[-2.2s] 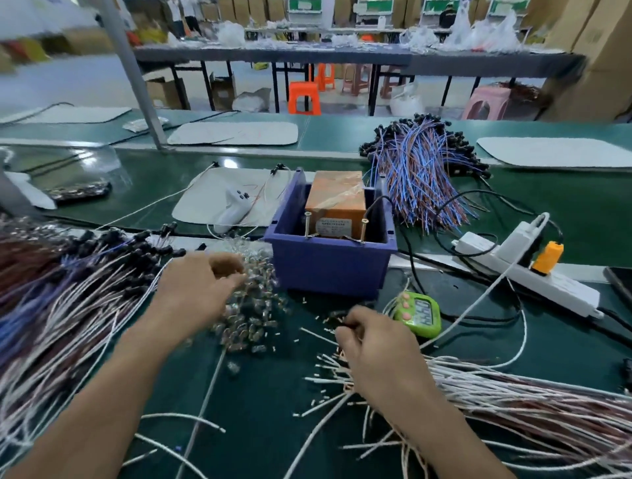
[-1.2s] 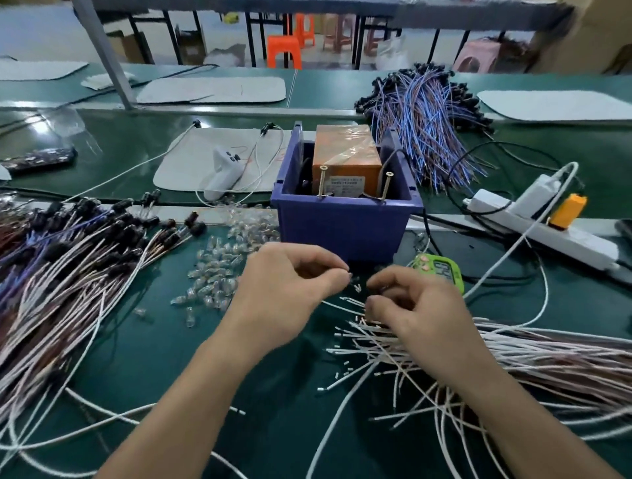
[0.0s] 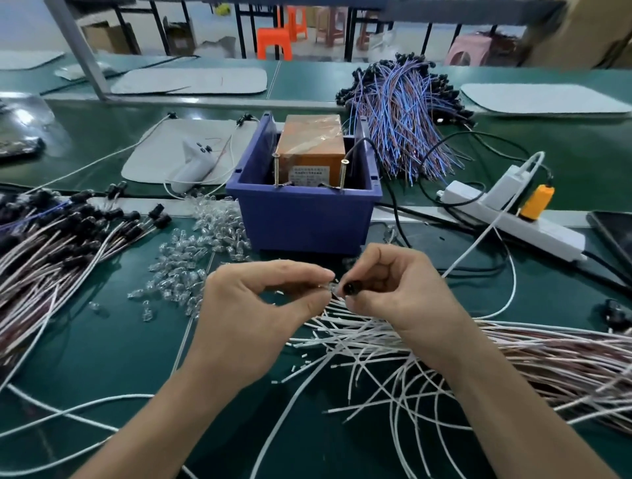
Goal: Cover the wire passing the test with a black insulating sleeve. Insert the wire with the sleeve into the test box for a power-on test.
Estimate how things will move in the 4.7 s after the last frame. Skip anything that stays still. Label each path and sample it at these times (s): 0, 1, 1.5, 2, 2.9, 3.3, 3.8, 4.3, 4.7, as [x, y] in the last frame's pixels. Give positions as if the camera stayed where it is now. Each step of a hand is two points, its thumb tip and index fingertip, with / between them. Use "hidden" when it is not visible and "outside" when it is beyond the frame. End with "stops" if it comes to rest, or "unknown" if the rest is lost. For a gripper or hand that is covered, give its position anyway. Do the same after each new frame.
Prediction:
white and brown wire with black socket: [353, 288] [339, 296] [342, 290] [380, 210] [344, 258] [297, 231] [340, 251] [409, 214] [327, 276]
small clear bulb: [333, 287] [326, 296] [386, 219] [512, 55] hidden hidden hidden hidden hidden
left hand: [333, 297]/[334, 272] [333, 317]/[332, 287] [341, 299]/[338, 276] [378, 306]/[370, 242] [293, 247]/[304, 243] [311, 262]/[319, 252] [274, 255]/[276, 246] [313, 285]/[321, 268] [319, 284]/[317, 239]
right hand: [343, 304]/[347, 286] [324, 311]/[334, 294] [328, 302]/[339, 289] [452, 123]/[459, 87] [443, 267]/[428, 261] [317, 254]/[289, 238] [416, 253]/[381, 245] [322, 281]/[292, 247] [334, 271]/[321, 300]

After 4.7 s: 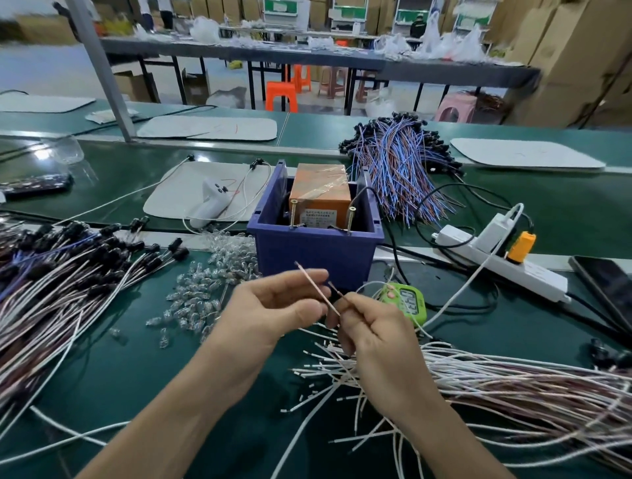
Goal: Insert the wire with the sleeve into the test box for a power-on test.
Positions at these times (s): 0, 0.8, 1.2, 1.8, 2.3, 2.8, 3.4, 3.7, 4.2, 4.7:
white and brown wire with black socket: [336, 308] [329, 307] [338, 297] [343, 321] [338, 320] [319, 339] [321, 335] [321, 334] [299, 320] [414, 321]
left hand: [329, 314]/[328, 274] [271, 264]/[288, 253] [280, 266]/[281, 261] [276, 272]/[281, 262] [287, 272]/[282, 260] [285, 266]/[283, 257] [279, 255]/[280, 247] [281, 256]/[281, 251] [213, 229]/[205, 232] [286, 270]/[280, 260]
right hand: [341, 304]/[330, 330] [365, 244]/[350, 257] [368, 225]/[369, 231] [367, 220]/[367, 230] [366, 219]/[370, 229] [363, 221]/[368, 235] [363, 221]/[370, 236] [361, 224]/[369, 240] [338, 352]/[358, 340] [589, 336]/[601, 355]

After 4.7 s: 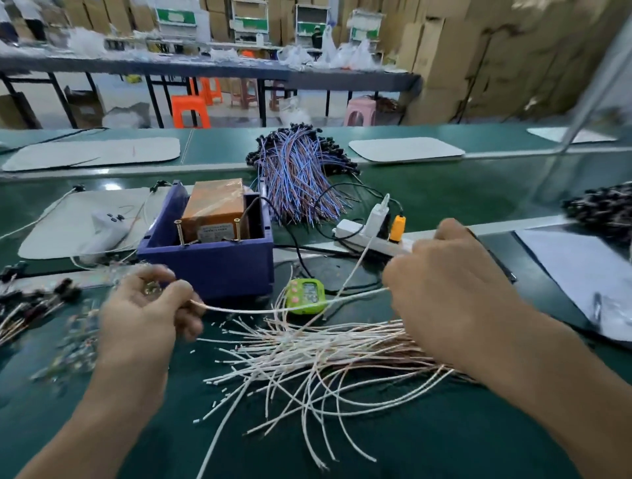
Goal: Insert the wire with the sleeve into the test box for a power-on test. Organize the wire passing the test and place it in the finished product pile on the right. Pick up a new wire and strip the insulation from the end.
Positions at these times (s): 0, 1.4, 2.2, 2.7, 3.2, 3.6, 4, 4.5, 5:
bundle of white and brown wires: [375, 351] [418, 342] [221, 361] stops
white and brown wire with black socket: hidden hidden hidden hidden hidden hidden hidden [15, 323] [210, 307]
left hand: [183, 287]/[171, 279] [394, 352]/[388, 318] [203, 297]/[212, 307] outside outside outside outside [7, 347]/[6, 340] [130, 322]/[134, 347]
right hand: [417, 290]/[417, 301] [432, 356]/[437, 322] [242, 314]/[214, 311] [23, 334]/outside outside outside outside [35, 296]/[21, 298] [294, 294]/[282, 292]

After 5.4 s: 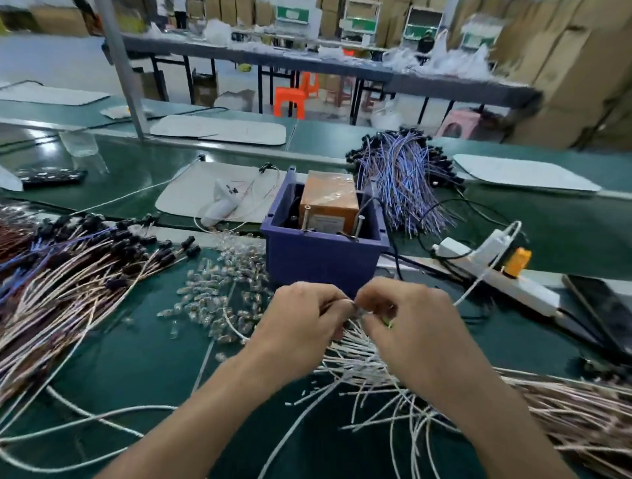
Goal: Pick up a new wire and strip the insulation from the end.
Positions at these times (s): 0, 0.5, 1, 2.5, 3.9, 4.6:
white and brown wire with black socket: [354, 312] [352, 318] [330, 318] [351, 306] [334, 319] [330, 332]
left hand: [349, 301]/[349, 322] [329, 311]/[325, 330] [344, 316]/[341, 321] [238, 268]/[259, 255] [231, 251]/[256, 252] [265, 249]/[290, 244]
right hand: [359, 317]/[353, 307] [373, 309]/[374, 318] [347, 309]/[343, 316] [395, 307]/[398, 320] [364, 331]/[367, 343] [384, 247]/[382, 258]

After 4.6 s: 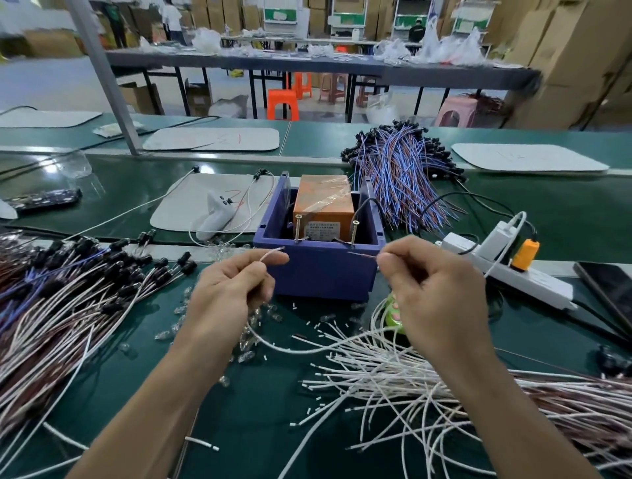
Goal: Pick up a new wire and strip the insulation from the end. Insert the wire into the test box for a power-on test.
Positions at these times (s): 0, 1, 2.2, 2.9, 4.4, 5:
white and brown wire with black socket: [331, 346] [354, 302] [353, 304] [320, 351] [409, 287] [437, 270]
left hand: [259, 262]/[284, 256] [270, 251]/[273, 257] [276, 240]/[273, 257] [255, 232]/[279, 247] [333, 310]/[325, 290] [323, 302]/[334, 301]
right hand: [381, 253]/[379, 263] [371, 227]/[374, 234] [374, 226]/[375, 236] [338, 263]/[345, 278] [487, 243]/[465, 252] [329, 323]/[323, 300]

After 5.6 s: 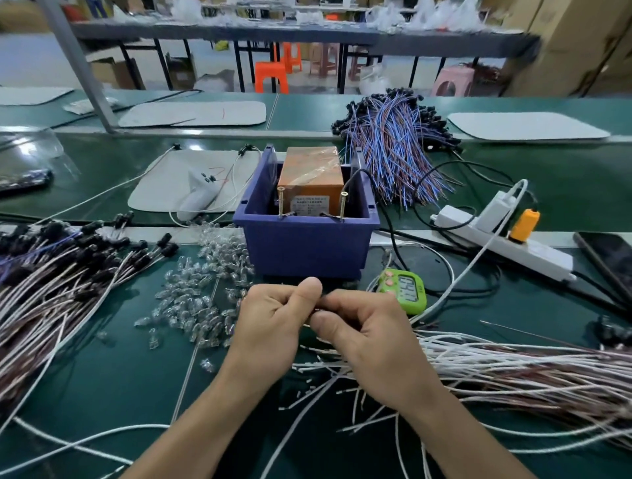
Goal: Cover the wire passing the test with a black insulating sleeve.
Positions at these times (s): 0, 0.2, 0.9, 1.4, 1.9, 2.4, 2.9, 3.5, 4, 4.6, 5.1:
white and brown wire with black socket: [434, 254] [438, 256] [438, 252] [436, 253] [443, 251] [450, 251] [446, 254] stops
small clear bulb: [315, 308] [316, 309] [314, 306] [315, 307] [318, 301] [320, 296] hidden hidden hidden hidden hidden
left hand: [319, 275]/[326, 321] [323, 274]/[333, 322] [324, 268]/[322, 320] [314, 271]/[294, 329] [310, 270]/[284, 315] [310, 303]/[320, 279] [296, 298]/[300, 278] [300, 318]/[330, 306] [293, 314]/[324, 314] [307, 316]/[346, 298] [209, 284]/[227, 256]
right hand: [312, 315]/[301, 322] [320, 312]/[310, 321] [317, 307]/[309, 317] [313, 311]/[305, 322] [316, 322]/[320, 326] [320, 325]/[324, 331] [305, 351]/[309, 353] [303, 365]/[305, 365] [305, 368]/[307, 369] [301, 375]/[306, 376] [313, 333]/[314, 326]

